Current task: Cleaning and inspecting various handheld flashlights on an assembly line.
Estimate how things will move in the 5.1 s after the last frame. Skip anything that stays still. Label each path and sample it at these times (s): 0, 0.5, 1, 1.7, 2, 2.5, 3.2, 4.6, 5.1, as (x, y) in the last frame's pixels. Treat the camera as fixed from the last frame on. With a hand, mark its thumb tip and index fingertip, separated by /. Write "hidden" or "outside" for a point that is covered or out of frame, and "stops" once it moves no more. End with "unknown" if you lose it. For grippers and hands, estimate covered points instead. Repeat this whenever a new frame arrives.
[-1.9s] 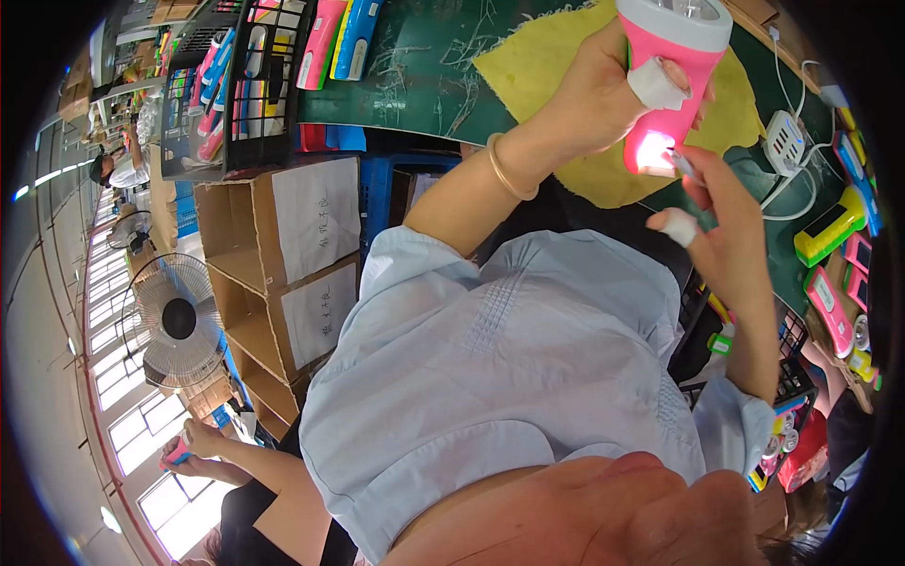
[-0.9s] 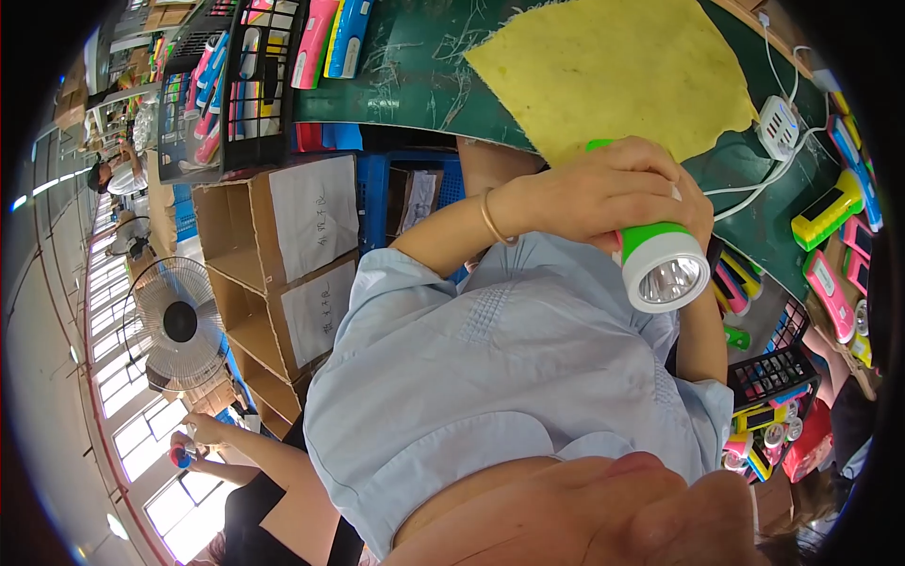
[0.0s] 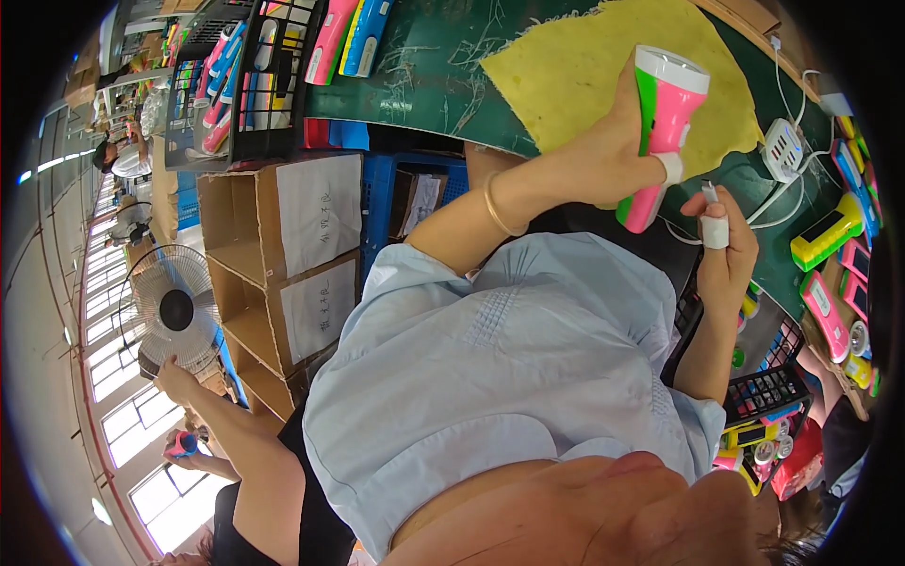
pink and green flashlight: (660, 136) (667, 131) (673, 124) (645, 109) (648, 111) (663, 117) outside hidden hidden
green and yellow flashlight: hidden hidden hidden hidden hidden hidden hidden (662, 111) (620, 44)
white charging cable: (764, 212) (777, 224) (766, 217) (753, 218) (756, 212) (754, 206) (755, 252) (759, 217) (771, 199)
left hand: (680, 169)/(645, 67) (684, 175)/(664, 105) (694, 165)/(664, 91) (585, 18)/(653, 49) (596, 24)/(670, 62) (603, 17)/(688, 75) outside (691, 80)/(689, 72) (659, 35)/outside
right hand: (709, 206)/(693, 213) (707, 170)/(697, 158) (702, 148)/(700, 137) (660, 156)/(672, 132) (660, 140)/(651, 119) (683, 141)/(658, 138) unknown

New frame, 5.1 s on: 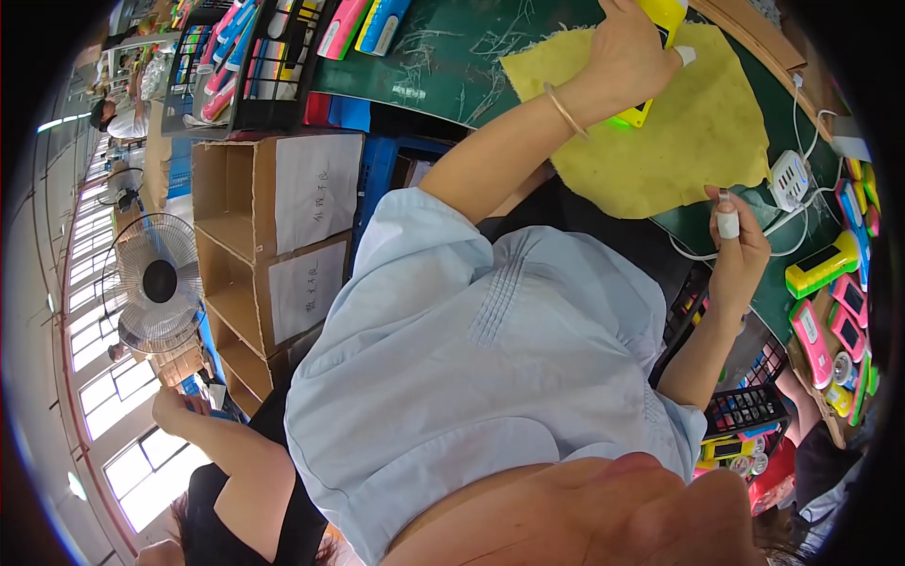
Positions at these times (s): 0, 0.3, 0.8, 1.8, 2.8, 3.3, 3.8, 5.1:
green and yellow flashlight: (648, 57) (674, 122) (668, 110) (683, 150) (678, 149) (657, 108) (668, 127) (681, 158)
white charging cable: (775, 226) (779, 238) (763, 240) (770, 239) (782, 253) (728, 250) (762, 245) (752, 240)
left hand: (689, 55)/outside (691, 75)/(704, 93) (682, 44)/(693, 67) (691, 195)/(682, 107) (692, 187)/(680, 114) (707, 132)/(683, 81) (678, 69)/(688, 79) (714, 92)/(721, 77)
right hand: (724, 204)/(715, 190) (710, 178)/(710, 161) (657, 232)/(664, 203) (698, 213)/(690, 205) (707, 185)/(703, 195) (776, 221)/(782, 178) (677, 180)/(709, 156) (650, 199)/(657, 178)

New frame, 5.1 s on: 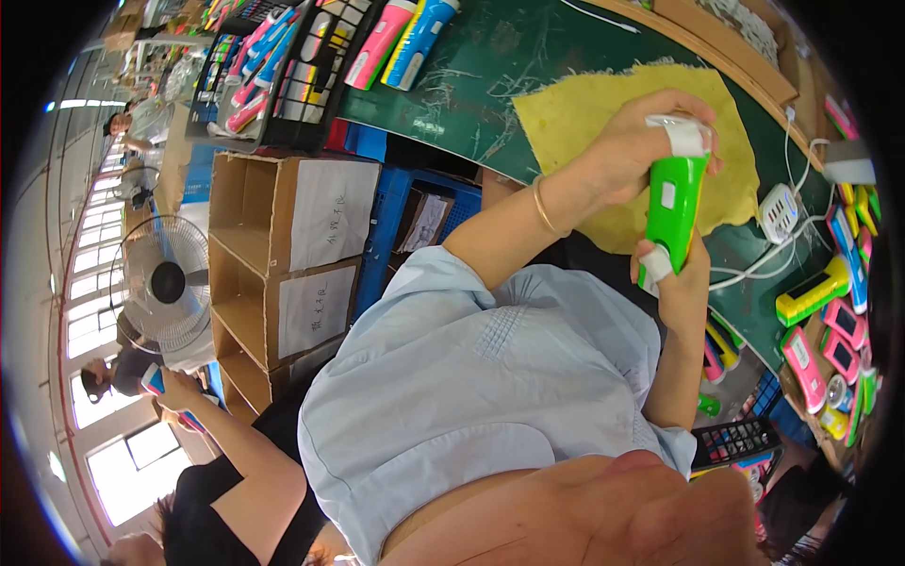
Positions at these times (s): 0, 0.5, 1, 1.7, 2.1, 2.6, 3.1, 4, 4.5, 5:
green and yellow flashlight: (673, 202) outside hidden hidden hidden hidden hidden hidden hidden hidden
pink and green flashlight: hidden hidden outside (645, 232) (680, 193) (654, 114) (644, 134) (664, 185) (658, 166) (654, 182)
white charging cable: (738, 276) (738, 302) (730, 280) (733, 286) (728, 281) (721, 282) (743, 273) (766, 298) (731, 287) (730, 290)
left hand: (703, 140)/(712, 124) outside outside (670, 211)/(685, 207) (707, 157)/(709, 169) (691, 131)/(644, 49) (657, 103)/(662, 109) (685, 150)/(689, 172) (632, 91)/(687, 128) (626, 132)/(685, 145)

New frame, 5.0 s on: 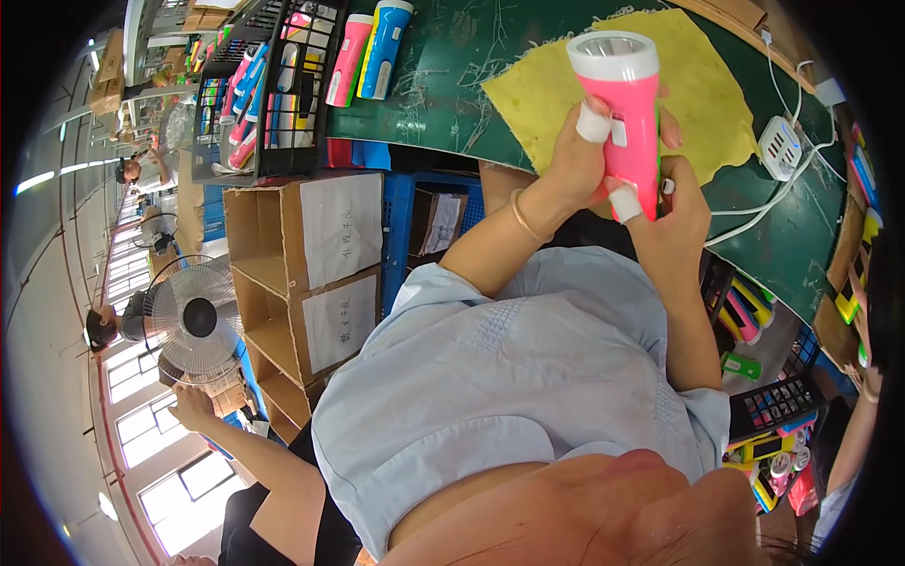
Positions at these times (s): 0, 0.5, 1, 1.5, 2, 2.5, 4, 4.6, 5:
pink and green flashlight: (628, 130) (622, 130) (655, 146) (655, 139) (668, 145) (651, 145) (643, 134) outside hidden
white charging cable: (738, 231) (764, 207) (779, 220) (770, 219) (774, 226) (756, 214) (749, 212) (749, 236) (778, 208)
left hand: (575, 83)/(652, 85) (635, 105)/(643, 91) (680, 189)/(656, 105) (681, 170)/(652, 108) (692, 175)/(656, 100) (652, 85)/(661, 86) (584, 49)/(666, 94) outside outside
right hand: (615, 185)/(651, 163) (693, 197)/(682, 196) (692, 165)/(690, 169) (689, 151)/(693, 160) (698, 167)/(701, 164) (668, 171)/(662, 146) (655, 151)/(646, 137) (832, 247)/(841, 216) (691, 171)/(674, 156)

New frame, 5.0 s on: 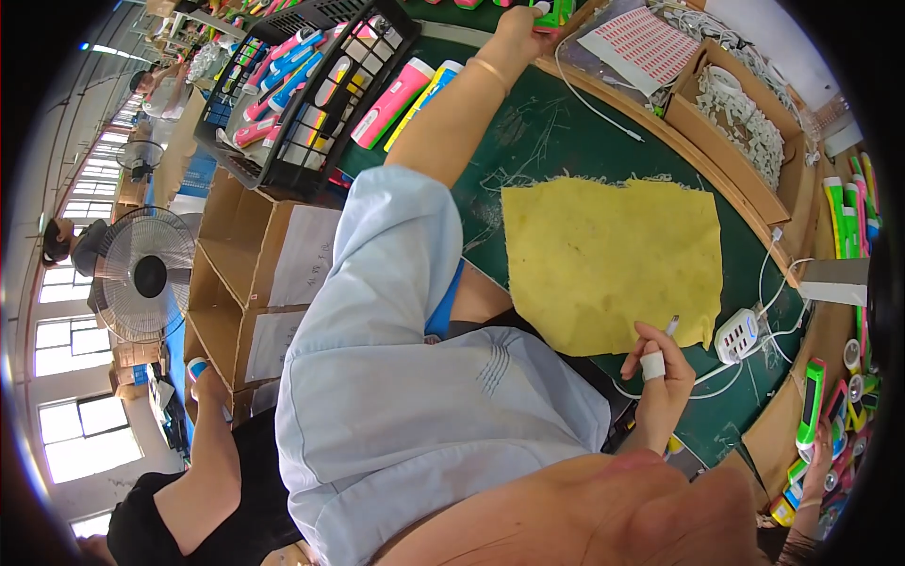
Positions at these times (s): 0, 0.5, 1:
pink and green flashlight: (553, 13) (660, 336) (628, 290)
white charging cable: (710, 393) (710, 372) (702, 382)
left hand: (535, 8)/(544, 14) (616, 325)/(611, 371) (657, 282)/(657, 285)
right hand: (651, 342)/(642, 325) (630, 313)/(655, 298) (639, 338)/(645, 318)

